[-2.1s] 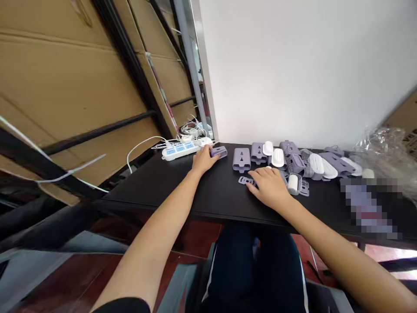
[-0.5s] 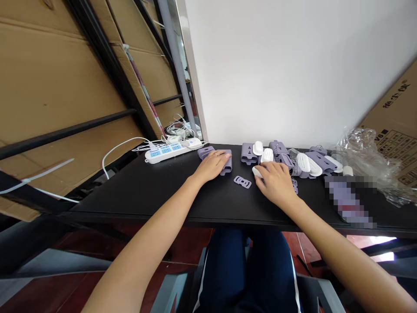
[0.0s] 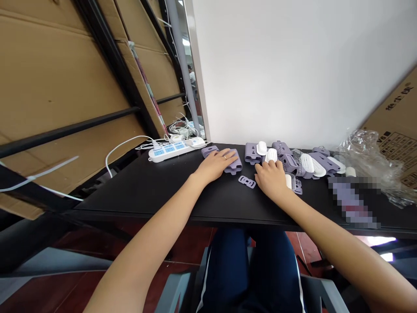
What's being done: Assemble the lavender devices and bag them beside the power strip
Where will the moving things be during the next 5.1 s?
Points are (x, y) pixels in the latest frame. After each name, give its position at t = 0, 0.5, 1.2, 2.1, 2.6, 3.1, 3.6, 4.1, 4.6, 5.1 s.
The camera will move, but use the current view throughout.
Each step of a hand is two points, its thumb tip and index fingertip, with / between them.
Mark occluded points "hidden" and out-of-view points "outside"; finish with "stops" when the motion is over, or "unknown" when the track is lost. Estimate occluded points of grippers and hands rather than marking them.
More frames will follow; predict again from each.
lavender device body sleeve: (233, 162) (238, 162) (248, 160) (241, 154) (245, 152) (246, 159) stops
white roller insert: (262, 166) (263, 159) (274, 151) (277, 160) (264, 164) (274, 163) (266, 158) (263, 162) stops
left hand: (219, 164)/(240, 158) (226, 167)/(243, 156) (249, 174)/(247, 147) (249, 158)/(236, 134) (234, 141)/(237, 147) (246, 167)/(248, 145) (248, 167)/(249, 146) stops
right hand: (258, 173)/(258, 172) (260, 160)/(260, 154) (279, 145)/(278, 142) (277, 152)/(273, 149) (252, 162)/(254, 156) (269, 151)/(264, 148) (268, 151)/(267, 147) (262, 155)/(266, 152) (258, 157)/(261, 153) (257, 159)/(261, 153)

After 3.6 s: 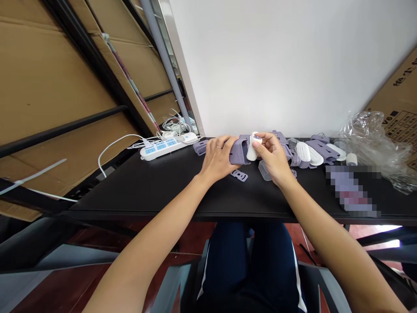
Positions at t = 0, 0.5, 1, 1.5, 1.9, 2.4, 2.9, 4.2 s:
right hand: (252, 141)/(255, 137) (247, 146)/(254, 142) (245, 149)/(249, 145) (244, 151)/(250, 144) (245, 150)/(249, 144) (243, 153)/(248, 146) (245, 151)/(245, 143) (240, 155)/(242, 147)

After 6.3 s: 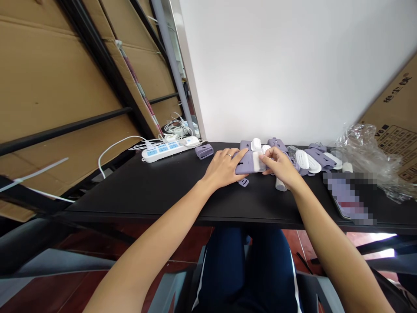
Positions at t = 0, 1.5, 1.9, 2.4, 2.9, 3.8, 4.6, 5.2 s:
lavender device body sleeve: (244, 163) (232, 155) (211, 176) (189, 170) stops
flat lavender slotted plate: (244, 183) (244, 183) (236, 178) (242, 177) (247, 159) (235, 154) (241, 157) (242, 158)
translucent cover cap: (262, 161) (223, 138) (196, 164) (170, 171) (167, 174) stops
small thin cord loop: hidden hidden hidden hidden hidden (283, 126) (248, 157) (249, 158)
left hand: (245, 173)/(246, 150) (224, 138)/(213, 135) (206, 163)/(192, 164) (179, 168)/(162, 178) (242, 165)/(239, 166) (239, 155)/(234, 149) (242, 161)/(244, 155) (241, 164)/(245, 155)
right hand: (258, 155)/(265, 159) (240, 165)/(241, 154) (240, 176)/(238, 170) (245, 179)/(239, 172) (248, 162)/(247, 160) (278, 133)/(280, 133) (247, 163)/(249, 155) (247, 164)/(247, 157)

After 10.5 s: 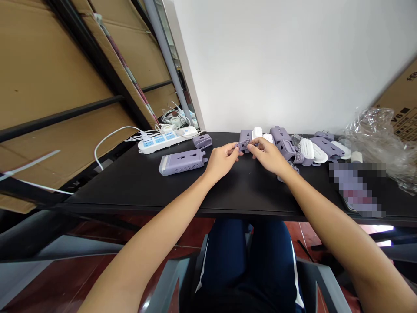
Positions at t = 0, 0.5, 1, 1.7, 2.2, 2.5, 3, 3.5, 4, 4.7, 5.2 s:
left hand: (238, 148)/(243, 146) (238, 148)/(243, 146) (240, 150)/(244, 148) (239, 149)/(238, 156) (239, 149)/(237, 156) (240, 149)/(237, 157) (240, 151)/(238, 158) (240, 151)/(238, 157) (240, 151)/(238, 158) (241, 150)/(239, 159) (240, 149)/(241, 156)
right hand: (248, 147)/(249, 147) (248, 153)/(248, 145) (250, 152)/(247, 144) (251, 154)/(245, 147) (251, 154)/(244, 149) (250, 154)/(245, 150) (251, 154)/(245, 152) (250, 155)/(245, 151) (251, 155)/(246, 152) (249, 156)/(246, 151) (247, 156)/(247, 151)

